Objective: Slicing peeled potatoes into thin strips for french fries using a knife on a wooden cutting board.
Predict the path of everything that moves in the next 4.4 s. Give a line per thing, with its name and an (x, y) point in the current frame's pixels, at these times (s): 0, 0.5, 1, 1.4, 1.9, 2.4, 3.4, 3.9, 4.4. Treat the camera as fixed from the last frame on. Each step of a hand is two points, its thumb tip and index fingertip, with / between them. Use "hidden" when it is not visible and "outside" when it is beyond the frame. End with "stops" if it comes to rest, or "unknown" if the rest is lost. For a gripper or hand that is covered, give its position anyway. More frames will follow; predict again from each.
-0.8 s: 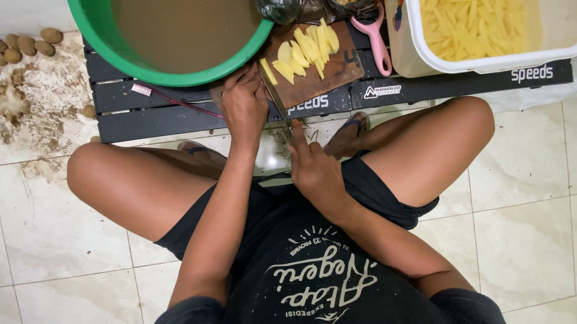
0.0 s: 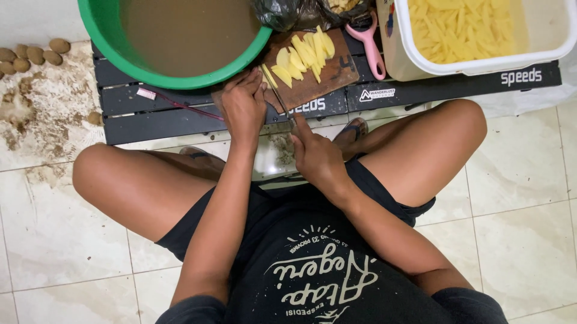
kitchen knife: (288, 115) (298, 113) (318, 110) (317, 103) (289, 120) (285, 116) (289, 124) (304, 118) (315, 113)
right hand: (294, 137)/(296, 112) (313, 137)/(312, 121) (347, 116)/(333, 131) (330, 127)/(324, 113) (297, 141)/(299, 116) (288, 139)/(296, 117) (297, 154)/(303, 131) (324, 145)/(321, 127) (342, 125)/(325, 120)

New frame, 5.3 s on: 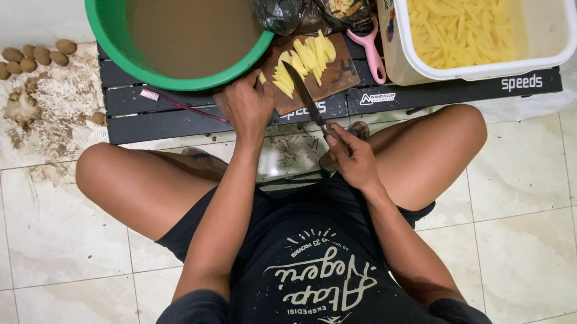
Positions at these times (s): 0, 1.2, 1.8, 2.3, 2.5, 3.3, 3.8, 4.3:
kitchen knife: (318, 119) (331, 111) (334, 108) (344, 108) (344, 108) (350, 111) (351, 110) (357, 112)
wooden cutting board: (306, 75) (306, 75) (306, 75) (300, 76) (298, 76) (298, 87) (299, 84) (290, 95)
pile of cut potato strips: (305, 61) (302, 62) (300, 61) (299, 64) (299, 65) (297, 80) (300, 76) (291, 93)
peeled potato slice: (262, 77) (271, 82) (271, 82) (270, 84) (272, 87) (281, 110) (279, 104) (272, 122)
purple toothbrush: (182, 105) (182, 105) (182, 105) (182, 105) (182, 105) (191, 113) (188, 107) (186, 111)
left hand: (265, 83)/(257, 71) (268, 111)/(254, 87) (251, 121)/(262, 89) (254, 116)/(239, 85) (254, 120)/(245, 90) (268, 145)/(254, 117) (262, 134)/(250, 112) (257, 158)/(241, 148)
right hand: (332, 140)/(333, 124) (340, 140)/(343, 124) (345, 138)/(345, 122) (355, 139)/(354, 122) (357, 139)/(356, 123) (359, 140)/(361, 124) (361, 141)/(362, 124) (366, 150)/(368, 130)

